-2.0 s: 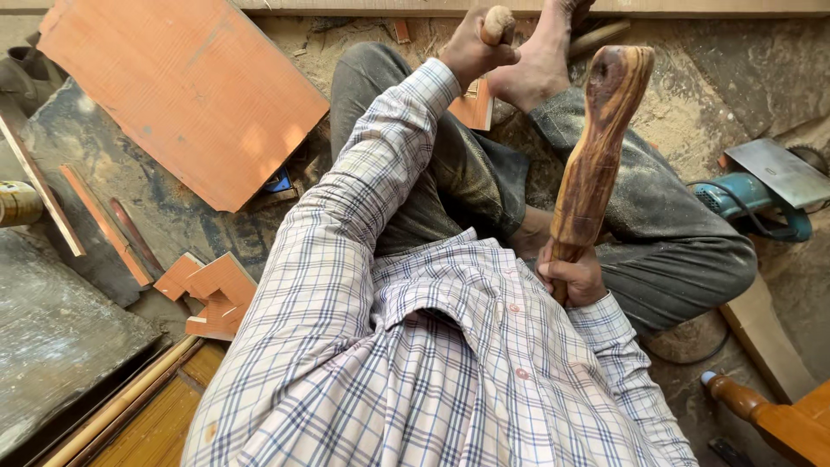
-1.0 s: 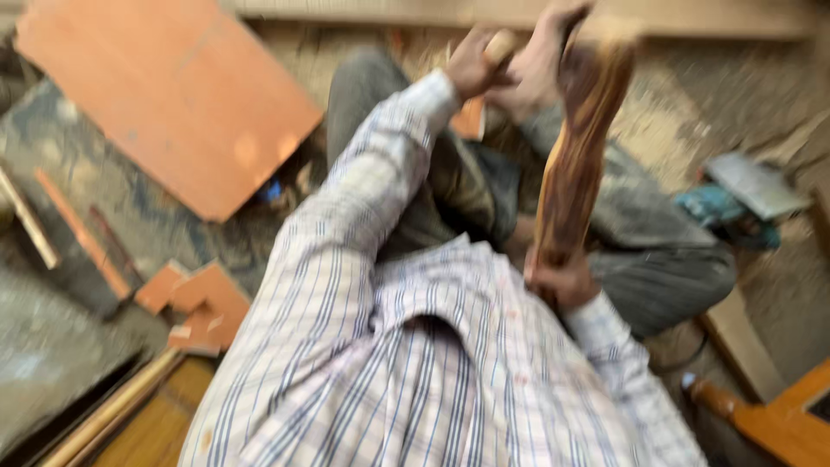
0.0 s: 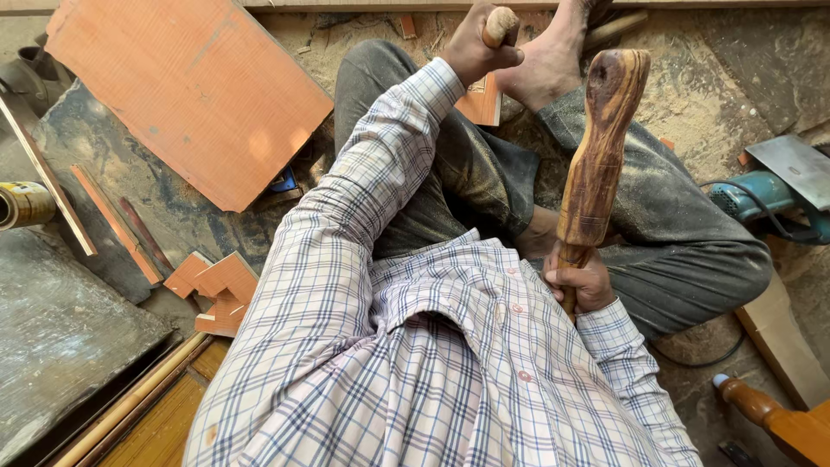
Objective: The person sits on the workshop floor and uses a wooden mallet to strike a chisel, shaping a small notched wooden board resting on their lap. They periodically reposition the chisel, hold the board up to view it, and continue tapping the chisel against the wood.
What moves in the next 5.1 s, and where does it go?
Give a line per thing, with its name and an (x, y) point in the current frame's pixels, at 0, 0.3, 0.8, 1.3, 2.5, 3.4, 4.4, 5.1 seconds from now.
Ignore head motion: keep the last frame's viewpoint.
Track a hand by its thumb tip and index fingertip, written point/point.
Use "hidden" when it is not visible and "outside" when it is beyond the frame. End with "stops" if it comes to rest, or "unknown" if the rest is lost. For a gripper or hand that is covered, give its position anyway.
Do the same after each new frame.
wooden mallet: (593, 175) (687, 149) (561, 124) (594, 168) (589, 166) (799, 220) (579, 164) (580, 167)
wooden-handled chisel: (495, 35) (510, 45) (512, 50) (492, 30) (485, 48) (499, 42) (503, 32) (458, 6)
left hand: (520, 57)/(501, 46) (530, 63)/(514, 53) (538, 67)/(525, 46) (522, 50)/(509, 37) (510, 58)/(498, 51) (526, 67)/(505, 57) (521, 63)/(510, 48) (508, 19)/(487, 21)
right hand: (555, 269)/(558, 266) (586, 260)/(592, 262) (541, 245)/(545, 239) (554, 266)/(558, 262) (548, 272)/(551, 267) (634, 251)/(650, 245) (535, 277)/(538, 275) (541, 281)/(542, 277)

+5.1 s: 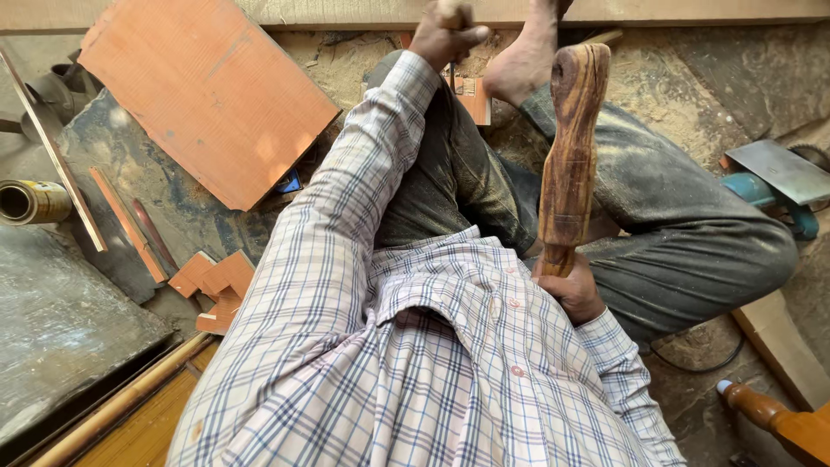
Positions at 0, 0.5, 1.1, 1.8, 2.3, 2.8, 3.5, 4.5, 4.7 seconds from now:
wooden mallet: (569, 169) (597, 162) (617, 137) (654, 91) (559, 112) (616, 137) (745, 184) (621, 146) (632, 144)
wooden-handled chisel: (451, 26) (475, 45) (469, 33) (504, 36) (510, 52) (480, 26) (509, 60) (474, 25) (460, 35)
left hand: (497, 37)/(478, 39) (515, 51)/(492, 53) (522, 42)/(502, 38) (536, 33)/(537, 27) (542, 65)/(534, 53) (534, 34)/(519, 36) (537, 81)/(515, 70) (516, 23)/(503, 24) (503, 29)/(473, 40)
right hand: (538, 279)/(539, 276) (557, 269)/(561, 267) (499, 67)/outside (589, 203)/(602, 176) (540, 228)/(548, 218) (560, 253)/(566, 250) (538, 90)/(548, 84) (561, 265)/(568, 260) (562, 274)/(570, 265)

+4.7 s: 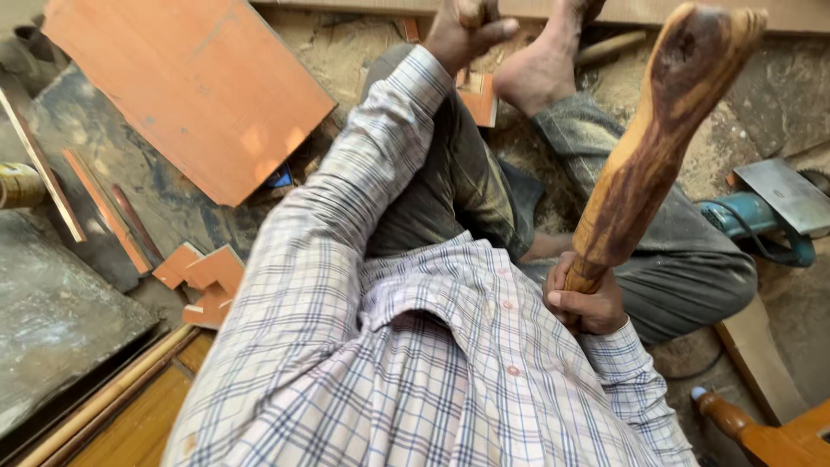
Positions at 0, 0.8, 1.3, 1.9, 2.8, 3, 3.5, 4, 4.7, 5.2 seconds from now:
wooden mallet: (642, 162) (815, 265) (600, 127) (642, 148) (571, 124) (586, 142) (766, 193) (552, 126) (823, 279) (561, 138)
wooden-handled chisel: (469, 23) (519, 70) (509, 35) (488, 34) (506, 43) (425, 15) (489, 38) (507, 60) (518, 51) (506, 37)
left hand: (517, 20)/(484, 30) (542, 93)/(523, 83) (535, 52)/(506, 43) (525, 48)/(497, 49) (532, 55)/(523, 40) outside (530, 45)/(507, 35) (532, 64)/(526, 56) (544, 75)/(529, 57) (538, 42)/(536, 34)
right hand: (556, 290)/(564, 281) (551, 103)/(562, 92) (535, 259)/(542, 251) (548, 270)/(557, 260) (519, 271)/(525, 260) (531, 272)/(537, 268) (622, 277)/(635, 260) (518, 274)/(520, 254) (751, 266)/(741, 270) (533, 268)/(539, 263)

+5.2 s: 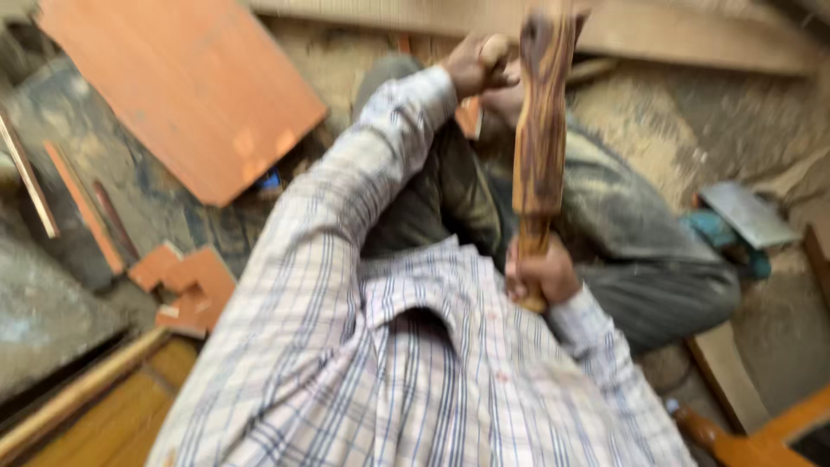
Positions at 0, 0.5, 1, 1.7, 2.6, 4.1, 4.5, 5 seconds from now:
wooden mallet: (541, 149) (731, 207) (601, 115) (542, 118) (659, 93) (681, 141) (557, 99) (521, 124)
wooden-handled chisel: (490, 57) (494, 48) (508, 58) (493, 72) (486, 73) (467, 55) (483, 69) (467, 93)
left hand: (519, 64)/(517, 56) (530, 51)/(524, 48) (539, 68)/(518, 63) (528, 89)/(532, 71) (513, 99)/(499, 86) (509, 68)/(472, 75) (519, 87)/(484, 81) (480, 78)/(487, 76)
right hand: (515, 272)/(520, 268) (600, 268)/(605, 266) (558, 241)/(568, 231) (538, 252)/(545, 242) (590, 233)/(605, 238) (597, 230)/(606, 220) (571, 216)/(582, 212) (547, 237)/(555, 233)

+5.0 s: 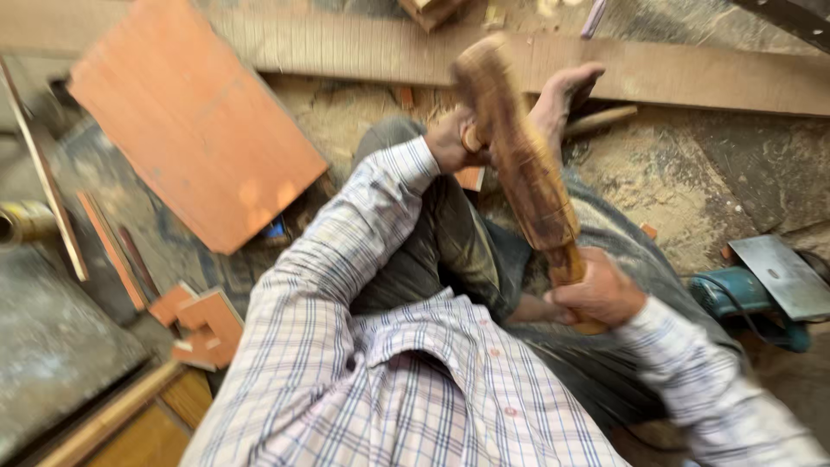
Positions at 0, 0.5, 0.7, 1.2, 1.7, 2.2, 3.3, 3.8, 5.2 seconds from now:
wooden mallet: (525, 175) (698, 238) (719, 295) (562, 202) (544, 177) (552, 177) (627, 178) (616, 186) (567, 160)
wooden-handled chisel: (472, 137) (496, 135) (506, 159) (457, 76) (486, 106) (473, 114) (495, 113) (485, 102) (500, 109)
left hand: (485, 124)/(493, 121) (506, 163)/(502, 145) (506, 185)/(521, 152) (486, 77)/(479, 83) (519, 104)/(507, 108) (507, 120)/(475, 127) (529, 118)/(502, 126) (524, 107)/(504, 116) (528, 118)/(523, 107)
right hand: (550, 296)/(559, 291) (570, 322)/(576, 308) (586, 300)/(598, 288) (526, 305)/(530, 300) (537, 288)/(541, 283) (539, 285)/(538, 252) (552, 277)/(561, 269) (549, 285)/(560, 281) (525, 265)/(534, 255)

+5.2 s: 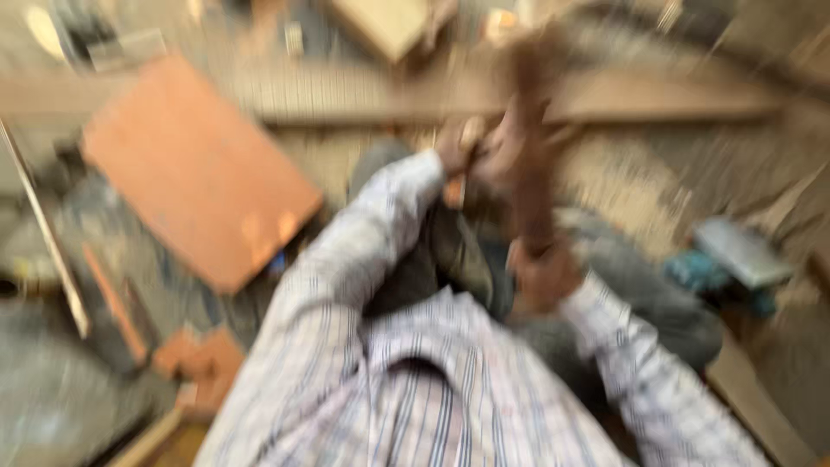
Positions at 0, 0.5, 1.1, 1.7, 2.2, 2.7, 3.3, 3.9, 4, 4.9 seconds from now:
wooden mallet: (533, 169) (545, 248) (514, 287) (499, 307) (498, 305) (499, 309) (530, 337) (618, 185) (626, 213) (524, 217)
wooden-handled chisel: (469, 135) (415, 83) (378, 123) (431, 153) (414, 126) (427, 131) (440, 127) (450, 138) (449, 140) (465, 173)
small notched orange board: (454, 191) (454, 191) (454, 191) (439, 219) (425, 192) stops
left hand: (495, 140)/(489, 132) (443, 60)/(421, 83) (404, 142)/(393, 129) (427, 182)/(426, 161) (418, 149)/(414, 135) (431, 151)/(418, 141) (443, 134)/(437, 127) (480, 148)/(466, 150) (478, 147)/(465, 149) (483, 183)/(482, 175)
right hand: (512, 266)/(518, 257) (513, 295)/(513, 292) (506, 337)/(508, 339) (496, 334)/(495, 338) (494, 333)/(492, 338) (492, 332)/(493, 340) (540, 413)/(538, 389) (577, 265)/(580, 245) (588, 259)/(590, 229) (531, 307)/(532, 283)

